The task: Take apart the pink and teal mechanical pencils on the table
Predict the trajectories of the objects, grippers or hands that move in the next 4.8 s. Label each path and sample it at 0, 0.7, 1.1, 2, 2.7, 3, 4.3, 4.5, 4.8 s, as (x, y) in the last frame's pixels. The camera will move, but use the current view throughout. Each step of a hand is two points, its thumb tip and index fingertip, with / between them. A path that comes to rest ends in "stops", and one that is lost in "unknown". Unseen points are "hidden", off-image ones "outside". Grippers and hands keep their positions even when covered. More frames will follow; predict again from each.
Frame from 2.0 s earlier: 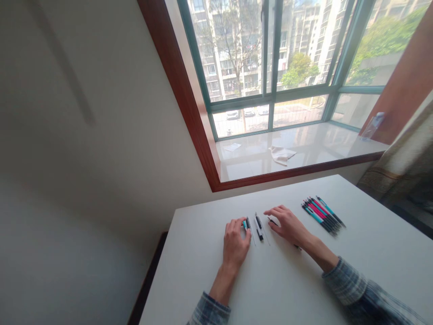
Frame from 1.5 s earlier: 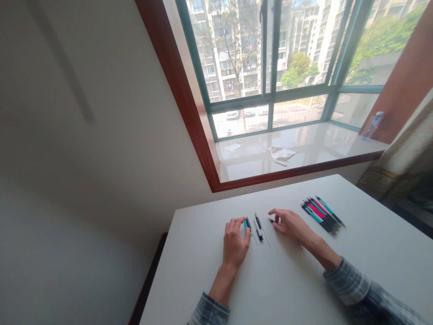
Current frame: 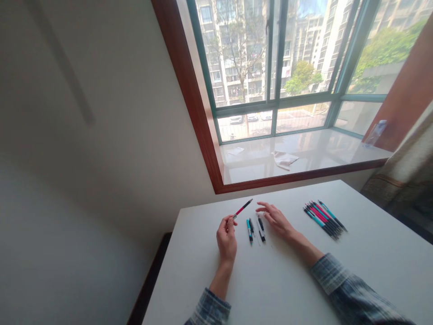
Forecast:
pink mechanical pencil: (239, 211) (243, 211) (259, 222) (262, 225) (262, 227) (262, 229) (263, 229) (262, 232) (261, 235)
left hand: (231, 217)/(235, 217) (234, 218)/(237, 218) (251, 225)/(254, 224) (259, 230)/(258, 230) (258, 229)/(257, 230) (259, 230)/(259, 237) (262, 231)/(265, 230) (260, 232)/(266, 226) (264, 234)/(267, 231)
right hand: (265, 213)/(257, 203) (267, 211)/(262, 210) (283, 212)/(289, 227) (278, 214)/(282, 225) (276, 216)/(276, 227) (275, 217)/(276, 228) (276, 218)/(272, 219) (274, 221)/(272, 221) (271, 224)/(273, 227)

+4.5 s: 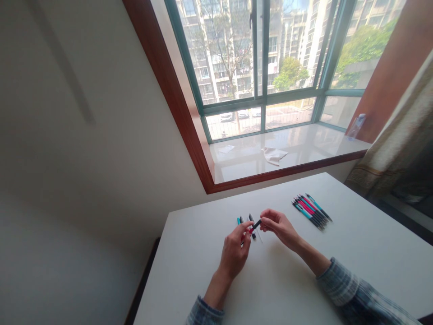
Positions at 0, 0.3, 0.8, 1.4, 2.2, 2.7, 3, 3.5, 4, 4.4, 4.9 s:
pink mechanical pencil: (251, 231) (250, 234) (250, 233) (250, 234) (252, 237) (241, 235) (243, 235) (249, 235) (252, 235) (253, 237) (254, 239)
black pencil grip section: hidden hidden hidden hidden hidden hidden hidden hidden (255, 224) (259, 221) (265, 212)
left hand: (249, 232)/(255, 225) (253, 233)/(256, 230) (253, 232)/(256, 236) (253, 232)/(257, 236) (254, 231)/(258, 239) (241, 222)/(245, 224) (243, 224)/(245, 224) (251, 227)/(253, 229) (256, 229)/(261, 236) (258, 231)/(262, 238) (258, 233)/(262, 239)
right hand: (262, 219)/(261, 220) (260, 223)/(262, 226) (260, 224)/(257, 222) (261, 225)/(259, 219) (265, 219)/(263, 209) (262, 206)/(259, 201) (260, 212)/(256, 208) (256, 227)/(258, 224) (259, 224)/(254, 221) (259, 226)/(255, 215) (266, 214)/(265, 205)

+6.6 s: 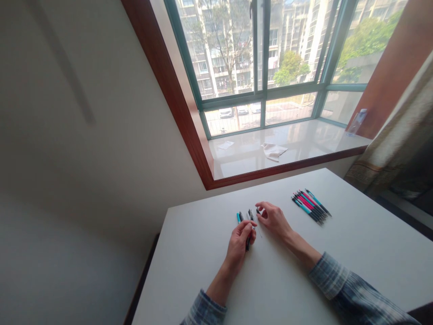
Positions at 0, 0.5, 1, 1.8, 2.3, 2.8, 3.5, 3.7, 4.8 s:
right hand: (260, 214)/(255, 207) (259, 213)/(255, 207) (255, 216)/(254, 214) (264, 209)/(263, 205) (266, 207)/(261, 207) (266, 208)/(259, 209) (262, 215)/(257, 217) (264, 214)/(258, 215) (255, 224)/(254, 224)

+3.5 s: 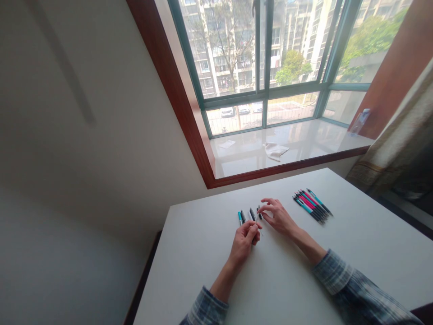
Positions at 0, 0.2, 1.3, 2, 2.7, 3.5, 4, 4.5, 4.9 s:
pink mechanical pencil: (252, 232) (253, 232) (251, 231) (252, 233) (252, 232) (243, 228) (243, 219) (255, 215) (261, 196)
thin white inner pencil tube: (257, 217) (257, 217) (255, 221) (266, 209) (265, 219) hidden hidden (267, 223) (267, 223)
left hand: (258, 224)/(261, 230) (258, 224)/(261, 230) (257, 224)/(260, 231) (257, 225)/(261, 230) (257, 225)/(261, 230) (246, 219)/(246, 215) (236, 215)/(235, 214) (250, 221)/(250, 221) (248, 220)/(246, 220)
right hand: (264, 213)/(258, 215) (265, 212)/(259, 213) (257, 221)/(255, 222) (267, 207)/(266, 203) (266, 213)/(262, 211) (256, 224)/(257, 224) (253, 227)/(253, 225) (264, 208)/(262, 205) (267, 202)/(269, 205)

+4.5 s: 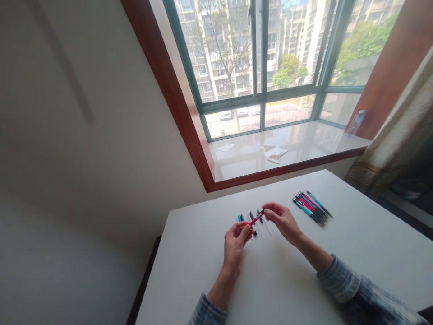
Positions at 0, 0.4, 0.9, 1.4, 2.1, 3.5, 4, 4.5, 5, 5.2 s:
pink mechanical pencil: (256, 219) (260, 200) (260, 218) (259, 223) stops
right hand: (264, 211)/(262, 209) (267, 206)/(269, 208) (265, 225)/(268, 227) (264, 233)/(266, 235) (266, 235)/(268, 237) (268, 237)/(262, 240) (264, 237)/(259, 242) (265, 236)/(260, 242) (265, 234)/(259, 234) (265, 234)/(259, 234)

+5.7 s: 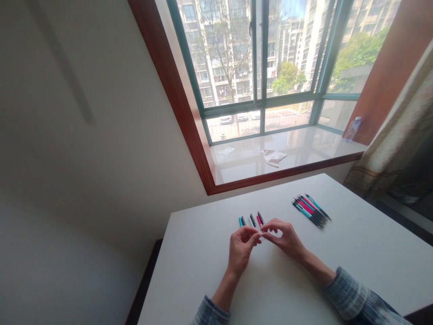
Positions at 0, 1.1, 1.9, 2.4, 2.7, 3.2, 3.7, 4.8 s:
teal mechanical pencil: hidden hidden hidden (295, 213) (297, 217) (294, 229) (265, 220) (262, 253)
left hand: (261, 233)/(259, 234) (245, 222)/(246, 226) (244, 223)/(246, 226) (245, 223)/(246, 226) (245, 223)/(246, 227) (246, 223)/(247, 227) (257, 231)/(259, 231) (271, 244)/(271, 251)
right hand: (263, 234)/(261, 231) (269, 220)/(269, 220) (275, 219)/(271, 219) (291, 214)/(288, 212) (295, 215)/(290, 209) (286, 215)/(284, 211) (280, 218)/(284, 217) (268, 228)/(277, 240)

